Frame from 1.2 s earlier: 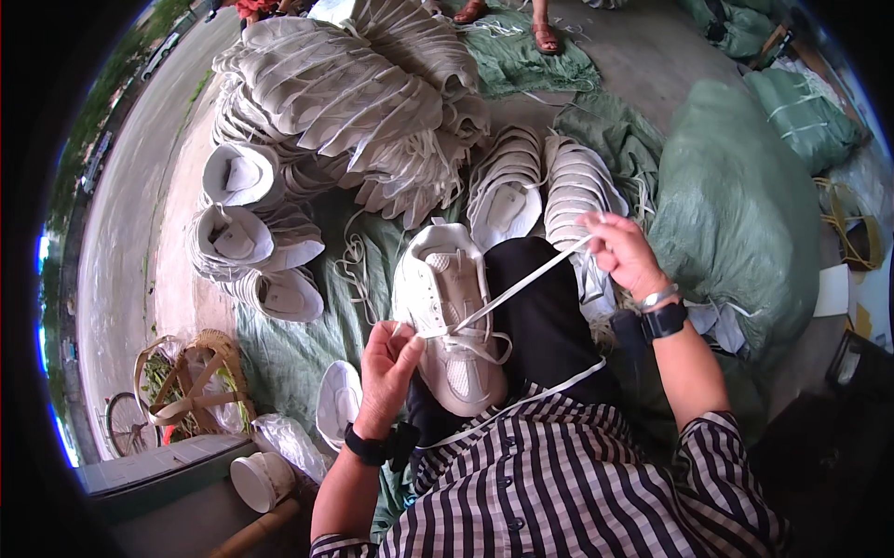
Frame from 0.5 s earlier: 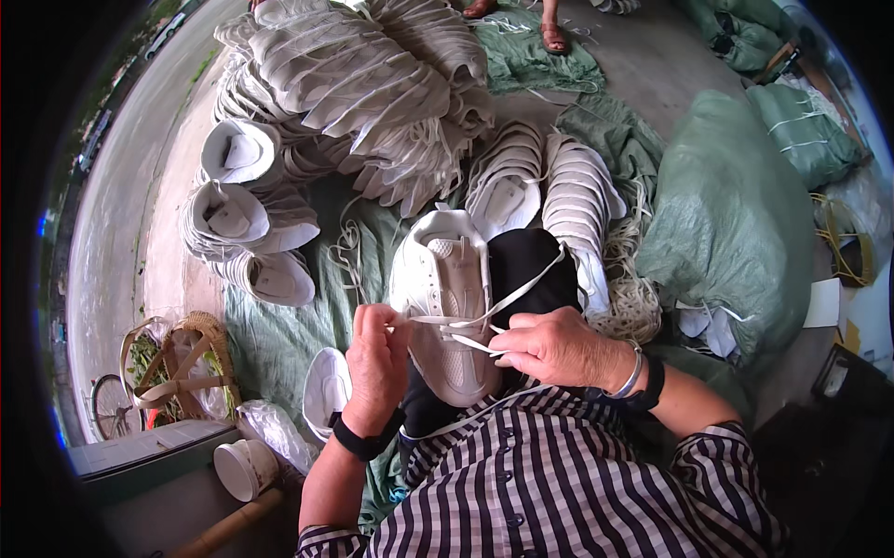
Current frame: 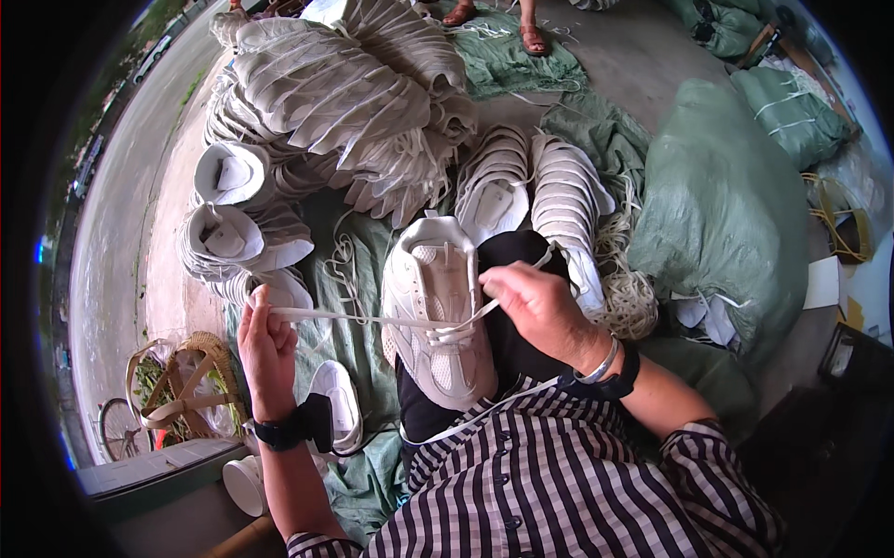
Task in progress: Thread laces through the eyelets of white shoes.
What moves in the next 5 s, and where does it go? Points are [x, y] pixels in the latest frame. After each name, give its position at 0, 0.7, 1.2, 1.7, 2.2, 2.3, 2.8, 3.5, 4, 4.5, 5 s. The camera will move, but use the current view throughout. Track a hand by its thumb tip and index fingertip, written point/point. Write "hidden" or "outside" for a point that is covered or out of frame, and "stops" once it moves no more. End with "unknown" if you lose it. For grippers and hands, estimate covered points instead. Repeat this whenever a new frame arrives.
white shoelace: [444, 326] [458, 325] [450, 331] [447, 332] [446, 329] [445, 329] [456, 334] [450, 331] [476, 317] stops
left hand: [256, 295]/[263, 287] [381, 311]/[388, 307] [389, 324]/[393, 319] [411, 327]/[414, 341] [411, 324]/[412, 335] [413, 325]/[411, 332] [411, 323]/[428, 299] [430, 311]/[427, 306] [419, 302]/[418, 295] [429, 304]/[430, 296] [443, 311]/[450, 303]
right hand: [490, 298]/[491, 296] [515, 279]/[512, 265] [484, 311]/[491, 309] [481, 316]/[481, 311] [481, 312]/[481, 310] [481, 311]/[479, 308] [474, 309]/[474, 305] [464, 307]/[463, 305] [479, 248]/[472, 253] [491, 240]/[482, 243] [479, 258]/[472, 254]

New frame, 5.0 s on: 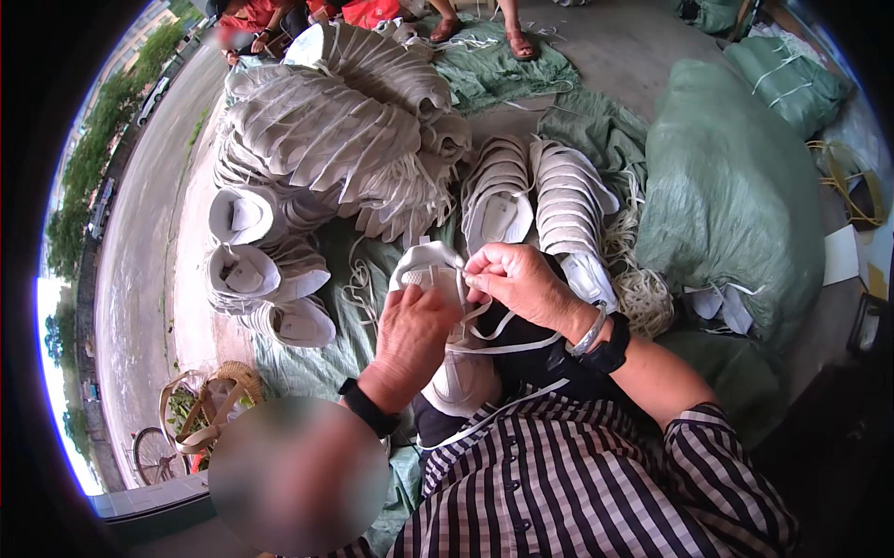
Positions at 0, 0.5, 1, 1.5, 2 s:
left hand: [445, 329]/[451, 321] [455, 303]/[444, 300] [436, 333]/[433, 324] [445, 337]/[432, 332] [410, 341]/[419, 337]
right hand: [472, 277]/[466, 273] [476, 280]/[475, 280] [473, 279]/[473, 279] [469, 294]/[469, 297] [444, 392]/[441, 392]

